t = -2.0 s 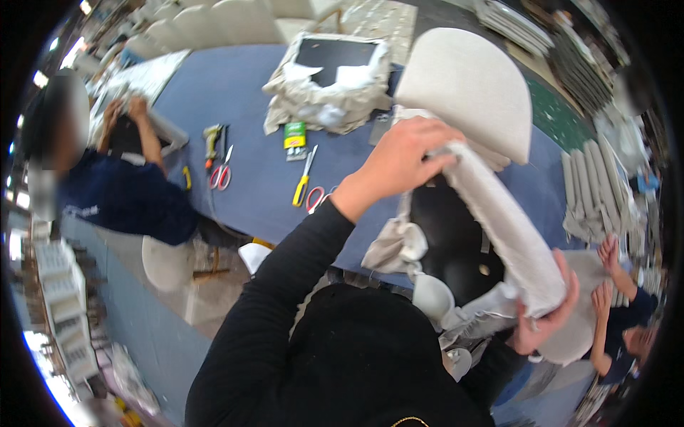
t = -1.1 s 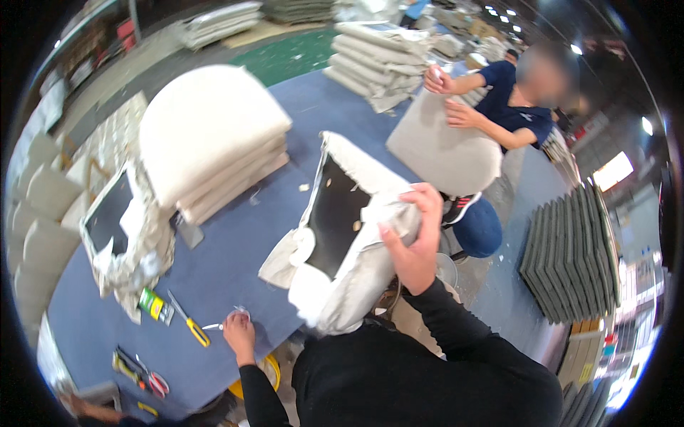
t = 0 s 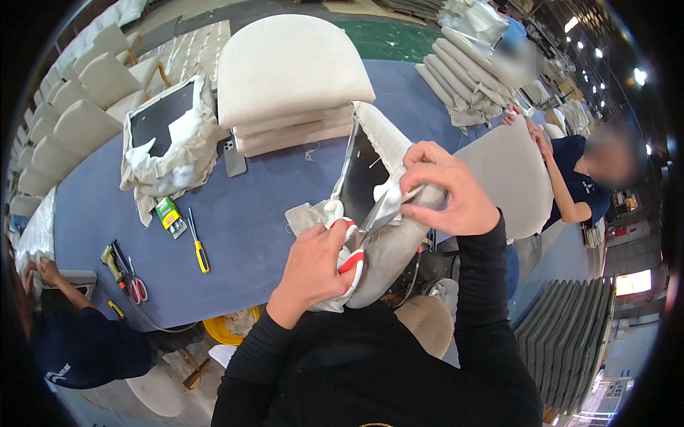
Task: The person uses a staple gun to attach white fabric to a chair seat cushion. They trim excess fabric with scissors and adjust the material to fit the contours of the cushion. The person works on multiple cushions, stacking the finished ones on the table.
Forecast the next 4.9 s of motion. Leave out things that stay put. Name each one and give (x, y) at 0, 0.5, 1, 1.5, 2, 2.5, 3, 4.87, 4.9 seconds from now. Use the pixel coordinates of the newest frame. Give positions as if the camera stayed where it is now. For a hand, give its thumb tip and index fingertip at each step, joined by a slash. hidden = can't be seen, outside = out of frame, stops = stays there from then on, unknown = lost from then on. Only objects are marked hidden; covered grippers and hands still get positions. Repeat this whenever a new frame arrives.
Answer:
seat cushion with black base and loose white fabric: (379, 203) (379, 187) (380, 184) (382, 186) (386, 180) (393, 177) (398, 176) (408, 180) (407, 178)
red and white handled scissors: (358, 237) (364, 238) (374, 221) (373, 224) (382, 223) (382, 226) (383, 230) (395, 257) (395, 256)
left hand: (354, 260)/(346, 233) (361, 258)/(353, 230) (370, 238)/(368, 209) (362, 235)/(363, 213) (369, 230)/(373, 210) (370, 241)/(371, 218) (375, 244)/(371, 220) (399, 277)/(385, 257) (400, 277)/(386, 259)
right hand: (408, 209)/(410, 192) (409, 178)/(416, 177) (407, 175)/(415, 175) (405, 181)/(413, 181) (412, 183)/(420, 182) (425, 179)/(425, 178) (437, 185)/(427, 177) (420, 177)/(416, 171) (420, 178)/(416, 172)

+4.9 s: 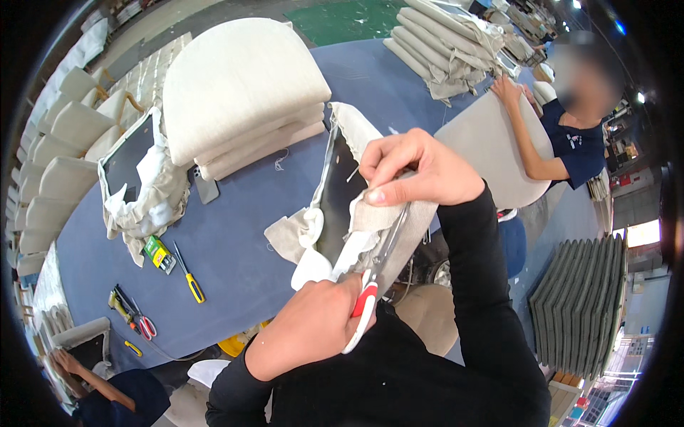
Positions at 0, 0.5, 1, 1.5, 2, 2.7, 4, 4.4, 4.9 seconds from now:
seat cushion with black base and loose white fabric: (358, 210) (354, 209) (372, 222) (361, 218) (340, 210) (329, 206) (343, 206) (383, 212) (377, 223)
red and white handled scissors: (373, 278) (364, 287) (282, 266) (402, 296) (398, 266) (391, 266) (295, 268) stops
left hand: (371, 313)/(356, 290) (366, 315)/(353, 309) (301, 275)/(296, 278) (405, 325)/(383, 325) (403, 296)/(381, 294) (390, 294)/(374, 300) (238, 289)/(238, 293) (235, 349)/(237, 357) (327, 238)/(323, 227)
right hand: (373, 208)/(369, 199) (377, 226)/(370, 214) (376, 207)/(378, 202) (385, 203)/(392, 196) (356, 188)/(366, 183) (342, 186)/(351, 182) (432, 170)/(447, 134) (426, 220)/(449, 154) (423, 216)/(427, 160)

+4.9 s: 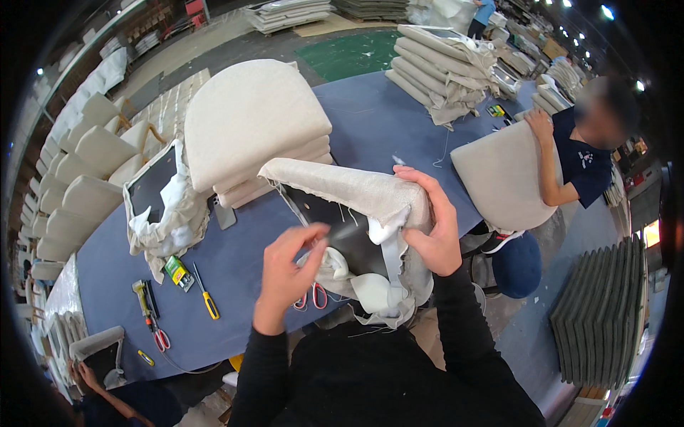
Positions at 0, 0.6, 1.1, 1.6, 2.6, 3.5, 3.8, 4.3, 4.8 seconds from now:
seat cushion with black base and loose white fabric: (363, 233) (350, 215) (346, 221) (347, 215) (346, 201) (345, 191) (362, 173) (370, 153) (376, 154)
red and white handled scissors: (310, 294) (310, 294) (293, 296) (265, 312) stops
left hand: (324, 251)/(320, 241) (348, 233)/(349, 221) (307, 313)/(295, 291) (346, 199)/(341, 183) (376, 178)/(380, 163) (346, 181)/(343, 152) (352, 157)/(350, 134) (369, 140)/(368, 125) (371, 141)/(369, 128)
right hand: (406, 226)/(404, 174) (400, 188)/(395, 155) (439, 211)/(438, 172) (376, 179)/(371, 152) (382, 153)/(376, 133) (361, 183)/(362, 144) (360, 169)/(373, 160) (374, 142)/(378, 146) (378, 151)/(390, 144)

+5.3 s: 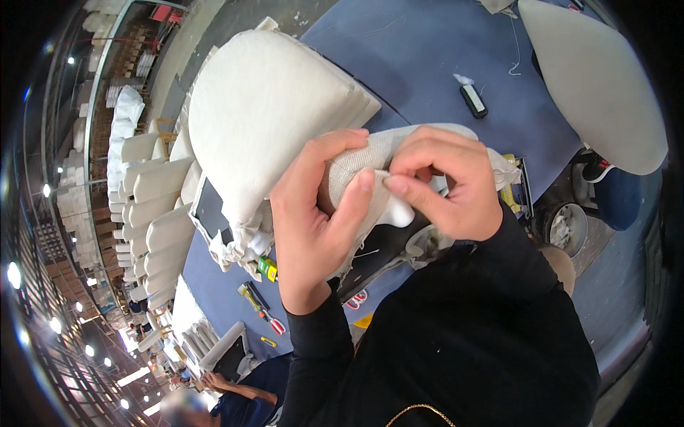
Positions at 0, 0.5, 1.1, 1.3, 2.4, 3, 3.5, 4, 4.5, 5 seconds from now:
seat cushion with black base and loose white fabric: (385, 203) (365, 202) (386, 203) (390, 208) (455, 221) (456, 219) (437, 205) (455, 199) (462, 202) (397, 306)
yellow-green pneumatic staple gun: (516, 190) (516, 190) hidden hidden (511, 175) (521, 184) (563, 195) (561, 150) (558, 149) (528, 156)
left hand: (365, 173)/(355, 141) (363, 186)/(345, 142) (385, 181)/(369, 147) (404, 189)/(381, 147) (538, 126)/(510, 83) (506, 121)/(467, 73) (497, 106)/(453, 63) (507, 108)/(486, 57) (508, 115)/(486, 54) (414, 315)/(393, 232)
right hand: (390, 184)/(400, 174) (383, 193)/(390, 179) (405, 177)/(411, 168) (417, 180)/(425, 172) (493, 191)/(494, 171) (502, 204)/(510, 173) (555, 194)/(552, 188) (544, 170)/(548, 148) (539, 174)/(541, 150) (526, 171)/(532, 156)

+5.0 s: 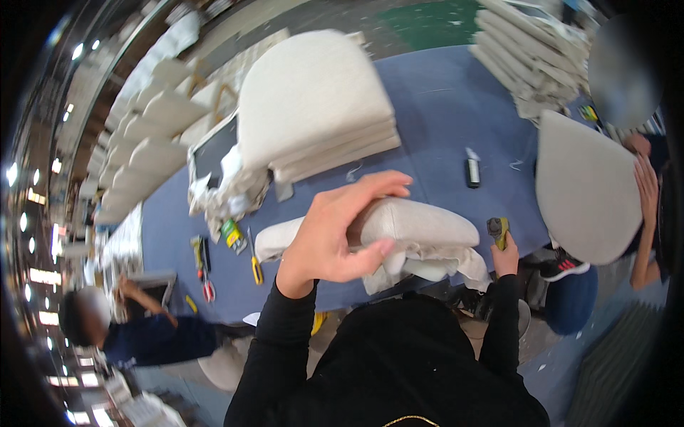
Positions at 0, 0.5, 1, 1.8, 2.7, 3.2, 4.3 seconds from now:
seat cushion with black base and loose white fabric: (385, 237) (338, 272) (346, 273) (352, 282) (354, 238) (357, 233) (354, 229)
yellow-green pneumatic staple gun: (499, 233) (455, 249) stops
left hand: (396, 247)/(404, 181) (368, 313)/(338, 238) (336, 363)/(364, 323) (312, 258)/(323, 245) (319, 268)/(309, 224) (359, 232)/(346, 185) (367, 222)/(344, 176)
right hand: (493, 243)/(503, 234) (451, 192)/(442, 175) (390, 204)/(375, 209) (430, 227)/(411, 224) (493, 217)/(504, 207) (409, 174)/(391, 166) (396, 233)/(412, 212)

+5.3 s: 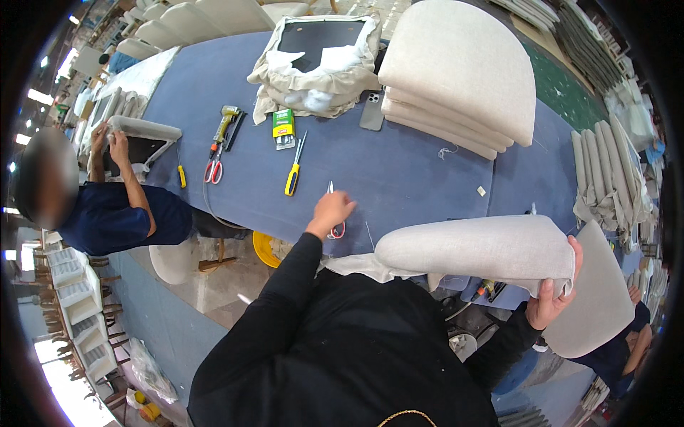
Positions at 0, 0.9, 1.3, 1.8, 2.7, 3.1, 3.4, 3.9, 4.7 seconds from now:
seat cushion with black base and loose white fabric: (470, 254) (507, 215) (478, 206) (479, 208) (481, 212) (481, 214) (482, 217) (479, 220) (492, 216)
red and white handled scissors: (335, 217) (395, 216) (465, 262) (473, 250) (484, 249) (487, 248) (488, 251) (488, 259) (470, 267)
left hand: (356, 204)/(348, 203) (408, 242)/(402, 239) (463, 288)/(462, 280) (470, 272)/(466, 268) (479, 273)/(484, 262) (481, 274)/(486, 262) (483, 277)/(489, 262) (482, 286)/(481, 282) (462, 297)/(453, 296)
right hand: (547, 280)/(566, 241) (549, 209)/(555, 171) (536, 190)/(538, 157) (532, 197)/(533, 159) (533, 214)/(524, 192) (531, 221)/(523, 199) (531, 226)/(522, 206) (527, 231)/(518, 212) (513, 245)/(512, 243)

